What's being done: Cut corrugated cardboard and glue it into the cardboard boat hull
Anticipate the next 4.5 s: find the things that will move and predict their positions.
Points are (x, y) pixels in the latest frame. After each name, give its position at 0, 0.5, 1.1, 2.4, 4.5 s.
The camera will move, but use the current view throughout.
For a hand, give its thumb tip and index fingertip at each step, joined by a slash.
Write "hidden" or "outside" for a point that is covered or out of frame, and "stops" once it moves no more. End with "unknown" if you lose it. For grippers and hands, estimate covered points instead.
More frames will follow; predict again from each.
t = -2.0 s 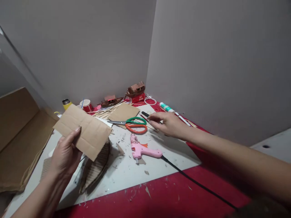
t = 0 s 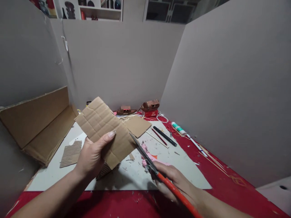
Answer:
creased rectangular cardboard piece: (105, 131) (112, 137) (116, 141) (127, 158) (139, 176)
scissors with green and orange handles: (157, 173) (154, 177) (151, 174) (155, 183) (156, 174)
left hand: (114, 132)/(105, 120) (119, 138)/(113, 125) (126, 141)/(118, 130) (130, 142)/(125, 134) (135, 151)/(134, 141)
right hand: (153, 183)/(157, 185) (151, 189)/(152, 190) (149, 184)/(151, 188) (150, 188)/(147, 193) (158, 180)/(151, 199)

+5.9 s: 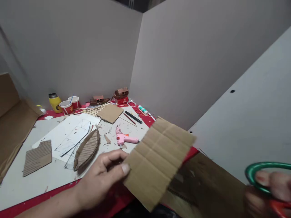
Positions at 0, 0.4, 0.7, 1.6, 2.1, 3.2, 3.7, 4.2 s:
creased rectangular cardboard piece: (158, 162) (131, 149) (114, 119) (69, 119) (75, 120) (91, 132) (97, 137) (96, 137)
scissors with green and orange handles: hidden (171, 119) (145, 109) (123, 125) (124, 129) (126, 121) (122, 128) (120, 131)
left hand: (131, 166)/(133, 170) (106, 144)/(107, 148) (85, 118)/(94, 118) (82, 120)/(83, 120) (88, 122)/(89, 122) (94, 139)/(98, 129) (99, 146)/(102, 138) (94, 122)/(98, 123)

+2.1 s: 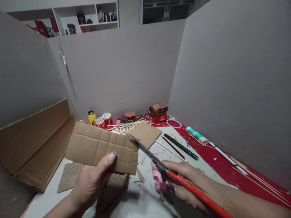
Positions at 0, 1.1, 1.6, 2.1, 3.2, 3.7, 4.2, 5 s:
creased rectangular cardboard piece: (103, 148) (119, 167) (126, 177) (125, 181) (123, 202) (106, 148) (90, 140) (101, 145)
scissors with green and orange handles: (167, 172) (171, 160) (163, 170) (161, 175) (134, 153) (147, 137) (162, 162) (162, 172)
left hand: (116, 154)/(118, 151) (121, 179)/(127, 162) (127, 195)/(132, 181) (124, 158)/(128, 156) (134, 180)/(136, 180) (114, 149)/(118, 140) (97, 140)/(102, 132) (107, 146)/(109, 134)
right hand: (170, 190)/(157, 170) (166, 171)/(174, 176) (160, 181)/(162, 186) (159, 186)/(154, 188) (132, 188)/(137, 171) (129, 150)/(137, 147) (159, 178)/(158, 177) (157, 184)/(161, 187)

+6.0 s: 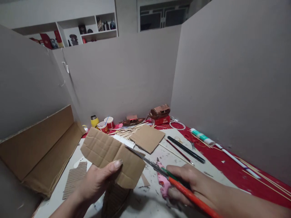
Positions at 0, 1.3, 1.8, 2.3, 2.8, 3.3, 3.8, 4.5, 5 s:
creased rectangular cardboard piece: (113, 157) (119, 168) (120, 173) (123, 179) (128, 175) (134, 183) (131, 190) (126, 198) (125, 203)
scissors with green and orange handles: (168, 177) (163, 179) (160, 177) (157, 176) (157, 174) (156, 176) (158, 166) (158, 181) (160, 180)
left hand: (120, 162)/(123, 149) (120, 157)/(114, 145) (120, 160)/(113, 147) (122, 164)/(116, 148) (114, 158)/(116, 149) (120, 161)/(120, 155) (117, 158)/(116, 157) (121, 163)/(124, 169) (121, 162)/(120, 176)
right hand: (164, 190)/(171, 196) (159, 188)/(172, 193) (157, 187)/(169, 183) (155, 185)/(165, 180) (158, 182)/(167, 182) (158, 184)/(164, 181) (153, 176)/(165, 179) (154, 193)/(166, 195) (156, 185)/(167, 192)

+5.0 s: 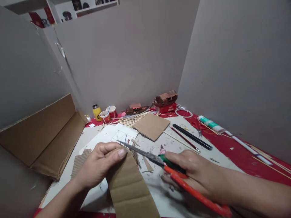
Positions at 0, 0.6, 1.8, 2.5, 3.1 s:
creased rectangular cardboard piece: (130, 189) (122, 143) (139, 141) (135, 144) (151, 178)
scissors with green and orange handles: (165, 166) (172, 135) stops
left hand: (125, 150)/(123, 164) (107, 131)/(108, 130) (110, 133)/(105, 116) (127, 147)/(132, 144) (149, 168)/(151, 161)
right hand: (161, 172)/(173, 178) (173, 137)/(181, 138) (157, 144)/(148, 137) (162, 135)/(155, 114) (155, 166)/(143, 152)

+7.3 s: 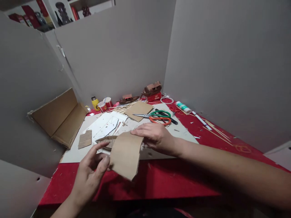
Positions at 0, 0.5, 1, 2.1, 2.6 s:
creased rectangular cardboard piece: (126, 155) (121, 144) (117, 138) (116, 133) (115, 137)
left hand: (109, 155)/(110, 147) (122, 152)/(121, 155) (115, 146)/(118, 146) (113, 136)/(113, 133) (112, 137)/(111, 140)
right hand: (141, 135)/(131, 135) (130, 138)/(121, 139) (124, 136)/(115, 133) (123, 129)/(116, 129) (122, 134)/(117, 137)

